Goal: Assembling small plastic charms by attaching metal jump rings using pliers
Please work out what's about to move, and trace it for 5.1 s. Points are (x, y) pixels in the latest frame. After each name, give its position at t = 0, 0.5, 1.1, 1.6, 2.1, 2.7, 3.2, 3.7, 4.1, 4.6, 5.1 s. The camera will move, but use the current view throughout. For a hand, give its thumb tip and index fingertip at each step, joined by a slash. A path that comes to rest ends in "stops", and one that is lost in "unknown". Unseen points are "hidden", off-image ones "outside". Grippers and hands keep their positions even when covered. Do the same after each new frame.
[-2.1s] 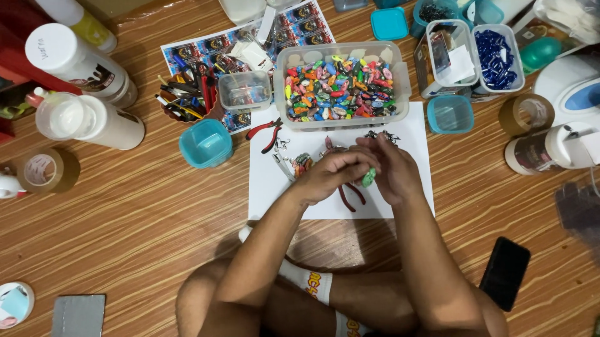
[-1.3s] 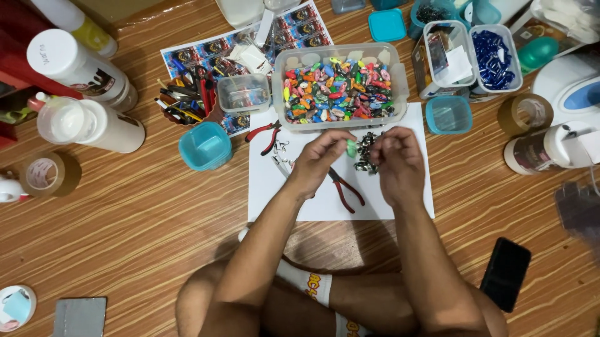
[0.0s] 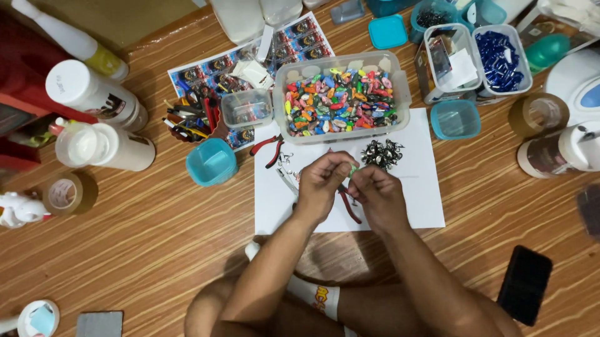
green plastic lure charm: (352, 171) (340, 172) (361, 167) (361, 170) (361, 169) (337, 176) (359, 172) (345, 162) (346, 162) (350, 170) (350, 169)
left hand: (349, 166)/(354, 162) (322, 143)/(331, 149) (355, 165)/(355, 156) (356, 162)/(357, 156) (354, 163)/(357, 158) (325, 153)/(331, 153) (355, 167)/(356, 160) (348, 169)/(343, 151) (347, 168)/(344, 154) (349, 172)/(351, 158) (340, 164)/(349, 155)
right hand: (358, 173)/(357, 182) (348, 185)/(349, 197) (360, 171)/(359, 170) (361, 174)/(361, 180) (366, 172)/(364, 184) (350, 192)/(348, 204) (366, 173)/(364, 187) (367, 177)/(364, 164) (353, 174)/(355, 165) (355, 176)/(356, 173) (391, 161)/(370, 150)

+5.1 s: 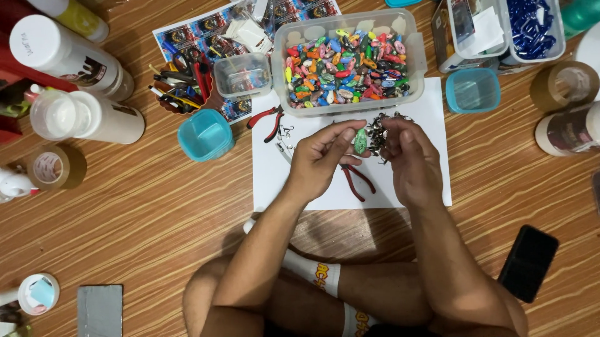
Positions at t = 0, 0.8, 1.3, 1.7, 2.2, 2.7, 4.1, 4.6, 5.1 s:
green plastic lure charm: (360, 141) (357, 134) (346, 128) (347, 132) (357, 142) (358, 142) (354, 158) (348, 148) (351, 150)
left hand: (349, 135)/(360, 125) (359, 147)/(359, 123) (332, 124)/(348, 107) (333, 127)/(349, 112) (345, 137)/(361, 126) (345, 137)/(361, 126) (346, 149)/(351, 147) (338, 142)/(352, 134) (349, 153)/(352, 133)
right hand: (408, 133)/(384, 120) (388, 138)/(381, 127) (370, 153)/(369, 143) (368, 155)/(365, 148) (369, 156)/(369, 149) (369, 156)/(369, 149) (357, 164)/(357, 162) (350, 166)/(357, 158) (350, 166)/(354, 162)

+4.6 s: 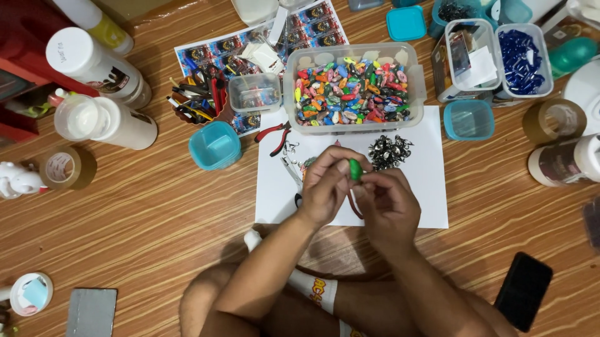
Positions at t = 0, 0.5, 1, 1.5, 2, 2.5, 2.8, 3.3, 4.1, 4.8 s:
green plastic lure charm: (355, 169) (358, 171) (363, 178) (366, 170) (362, 162) (383, 157) (367, 160) (355, 159) (365, 171) (365, 171)
left hand: (347, 164)/(360, 157) (356, 175)/(359, 157) (374, 194)/(362, 166) (376, 180)/(363, 162) (373, 173)/(348, 152) (378, 178)/(356, 152) (368, 170)/(355, 150) (346, 158)/(354, 143) (353, 163)/(366, 155) (354, 164)/(365, 157)
right hand: (356, 187)/(363, 180) (357, 187)/(360, 183) (355, 191)/(361, 191) (369, 179)/(372, 178) (368, 178)/(364, 175) (376, 174)/(378, 171) (372, 174)/(375, 173) (373, 182)/(372, 174) (374, 184)/(374, 179) (370, 183)/(369, 179)

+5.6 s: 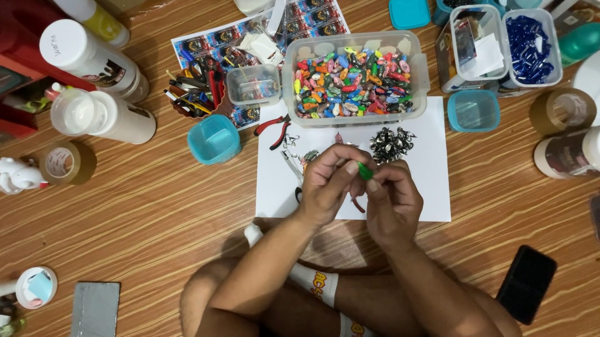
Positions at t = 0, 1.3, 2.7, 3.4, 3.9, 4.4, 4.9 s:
green plastic lure charm: (365, 171) (345, 153) (363, 165) (362, 174) (361, 178) (358, 177) (383, 159)
thin metal wire hook: hidden (356, 149) (375, 166) (379, 171) (380, 180) (381, 178) hidden
left hand: (354, 164)/(363, 157) (356, 159)/(340, 149) (369, 167)/(371, 159) (378, 174)/(373, 170) (371, 180)/(365, 176) (368, 178)/(363, 176) (369, 164)/(370, 141)
right hand: (369, 178)/(368, 178) (355, 175)/(356, 172) (383, 161)/(377, 158) (383, 168)/(386, 170) (386, 178)/(389, 180) (394, 176)/(398, 180) (394, 166)/(388, 153)

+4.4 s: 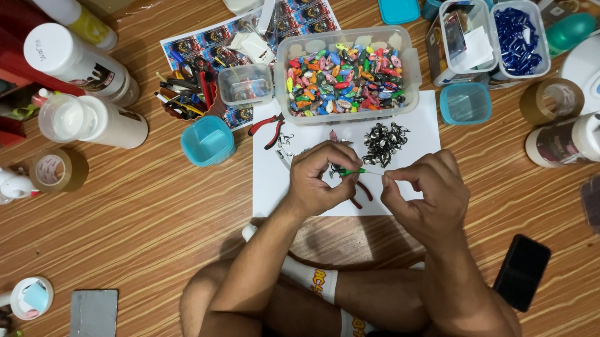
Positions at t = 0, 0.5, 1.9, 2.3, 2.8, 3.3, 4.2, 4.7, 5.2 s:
green plastic lure charm: (351, 171) (375, 153) (377, 158) (377, 159) (378, 162) (383, 162) (372, 176) stops
left hand: (360, 173)/(356, 170) (361, 159)/(361, 135) (358, 156)/(366, 156) (364, 161)/(368, 150) (359, 159)/(364, 155) (366, 164)/(371, 161) (374, 170)/(374, 163) (371, 165)/(374, 167) (371, 169)/(379, 170)
right hand: (386, 170)/(390, 174) (385, 159)/(379, 147) (380, 158)/(378, 150) (383, 160)/(379, 152) (396, 164)/(397, 157) (405, 157)/(408, 152) (383, 164)/(382, 161) (389, 160)/(389, 160) (389, 160)/(386, 159)

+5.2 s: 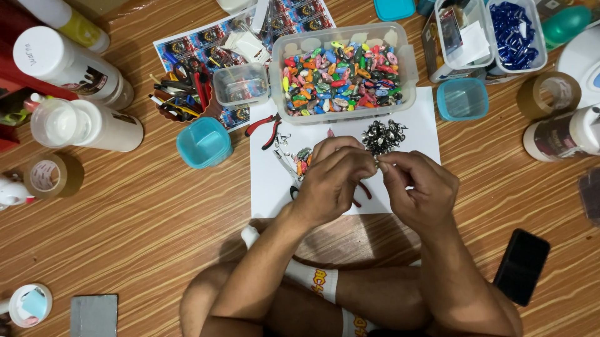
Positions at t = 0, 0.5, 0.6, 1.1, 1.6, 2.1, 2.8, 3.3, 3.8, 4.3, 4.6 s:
green plastic lure charm: (366, 171) (365, 169) (363, 166) (362, 164) (351, 148) (350, 153) (349, 153) (357, 169) (356, 168) (363, 164) (361, 164)
left hand: (368, 167)/(375, 168) (365, 161)/(371, 157) (371, 168)/(372, 157) (363, 169)/(348, 162) (347, 149)/(329, 141) (350, 154)/(329, 149) (349, 155)/(328, 149) (353, 160)/(358, 152) (356, 157)/(353, 160) (363, 171)/(370, 152) (361, 169)/(369, 155)
right hand: (385, 158)/(382, 157) (381, 152)/(381, 149) (381, 149)/(381, 147) (370, 155)/(364, 147) (362, 159)/(364, 155) (351, 163)/(359, 152) (358, 165)/(358, 155) (370, 167)/(367, 162) (361, 174)/(364, 162) (379, 173)/(383, 161) (375, 175)/(380, 162)

